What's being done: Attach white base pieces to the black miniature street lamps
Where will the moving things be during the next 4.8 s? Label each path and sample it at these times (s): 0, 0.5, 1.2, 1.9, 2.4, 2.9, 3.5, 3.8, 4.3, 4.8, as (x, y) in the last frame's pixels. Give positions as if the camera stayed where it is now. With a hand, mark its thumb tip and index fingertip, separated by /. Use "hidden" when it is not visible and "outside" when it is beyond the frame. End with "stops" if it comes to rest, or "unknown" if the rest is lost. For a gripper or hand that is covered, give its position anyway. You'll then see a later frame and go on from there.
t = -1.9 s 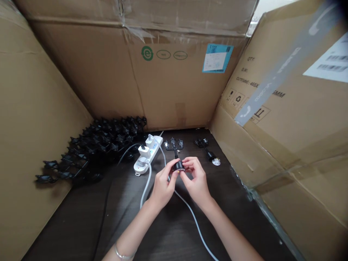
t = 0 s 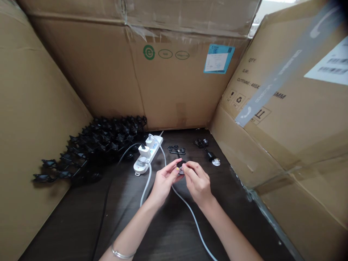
black miniature street lamp with white base: (178, 158) (181, 159) (183, 158) (178, 152) (177, 152) (177, 153) (178, 151) (178, 151) (178, 155) (178, 158)
left hand: (180, 168)/(181, 159) (180, 169)/(182, 159) (181, 169)/(180, 162) (172, 170)/(176, 160) (172, 171)/(176, 161) (174, 171)/(177, 160) (174, 171)/(179, 160) (172, 172)/(179, 161) (176, 169)/(176, 156) (176, 168)/(176, 161)
right hand: (186, 171)/(179, 167) (185, 169)/(180, 172) (182, 172)/(181, 165) (184, 170)/(179, 161) (183, 171)/(177, 161) (183, 170)/(179, 161) (183, 171)/(179, 161) (184, 172)/(178, 162) (185, 166)/(183, 159) (183, 169)/(181, 158)

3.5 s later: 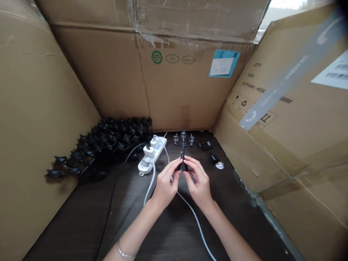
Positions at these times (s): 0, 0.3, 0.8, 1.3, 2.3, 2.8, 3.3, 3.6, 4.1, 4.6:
black miniature street lamp with white base: (183, 152) (183, 152) (182, 156) (182, 159) (182, 163) (188, 162) (186, 161) (185, 160) (186, 155) (185, 158)

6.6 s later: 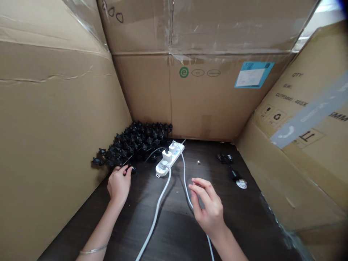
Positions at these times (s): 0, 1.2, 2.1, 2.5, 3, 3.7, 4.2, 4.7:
black miniature street lamp: (231, 167) (232, 164) (201, 174) (192, 169) (192, 169) (193, 166) (193, 167) (196, 172)
round white base piece: (241, 184) hidden (212, 192) (195, 188) (198, 182) (203, 184) (204, 184) (202, 187)
left hand: (130, 168)/(129, 167) (160, 172)/(162, 165) (199, 176)/(203, 169) (189, 170)/(191, 165) (190, 171)/(193, 165) (199, 185)/(201, 169) (198, 186)/(200, 170) (201, 189)/(197, 177)
right hand: (195, 193)/(189, 188) (232, 168)/(238, 162) (206, 182)/(205, 170) (199, 191)/(205, 169) (202, 185)/(200, 183) (210, 185)/(206, 182) (212, 184)/(207, 181) (210, 188)/(204, 186)

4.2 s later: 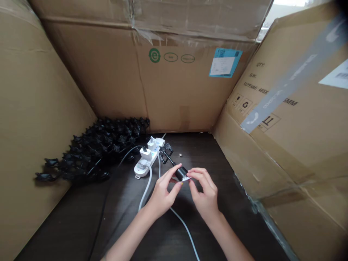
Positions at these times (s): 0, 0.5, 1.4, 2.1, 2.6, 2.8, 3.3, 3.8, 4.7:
black miniature street lamp: (174, 164) (177, 168) (174, 168) (177, 168) (177, 168) (179, 169) (180, 170) stops
round white base piece: (186, 178) (184, 182) stops
left hand: (180, 182)/(181, 165) (183, 186)/(178, 174) (176, 175)/(176, 167) (178, 176)/(182, 170) (177, 176)/(182, 172) (177, 176)/(183, 173) stops
right hand: (193, 178)/(188, 177) (192, 183)/(185, 183) (189, 186)/(185, 187) (188, 182)/(188, 184) (186, 182)/(188, 185) (187, 181)/(189, 186) (188, 182)/(189, 187) (188, 181)/(190, 189) (188, 181)/(187, 183)

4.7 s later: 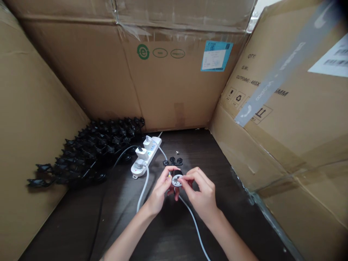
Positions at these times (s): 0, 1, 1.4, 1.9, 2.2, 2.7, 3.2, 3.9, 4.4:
right hand: (184, 178)/(182, 180) (180, 179)/(183, 185) (183, 179)/(180, 181) (183, 178)/(182, 180) (183, 179)/(182, 180) (186, 176)/(184, 175) (181, 175)/(178, 171) (178, 180)/(180, 181) (179, 178)/(179, 180)

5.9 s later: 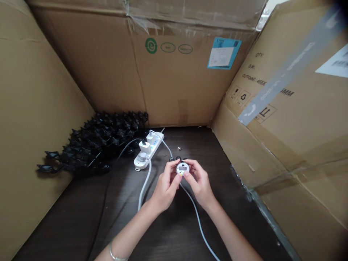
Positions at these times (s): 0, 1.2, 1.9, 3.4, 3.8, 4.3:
black miniature street lamp: (180, 162) (177, 161) (178, 164) (180, 163) (181, 162) (133, 149)
round white base piece: (183, 169) (181, 175) (181, 177) (180, 178) (181, 178) hidden
left hand: (180, 173)/(180, 162) (178, 178)/(177, 164) (176, 174)/(176, 170) (179, 174)/(181, 167) (176, 170)/(174, 159) (141, 159)/(141, 154)
right hand: (183, 171)/(182, 163) (184, 177)/(182, 165) (185, 177)/(180, 166) (185, 174)/(181, 167) (186, 177)/(183, 166) (180, 183)/(176, 171)

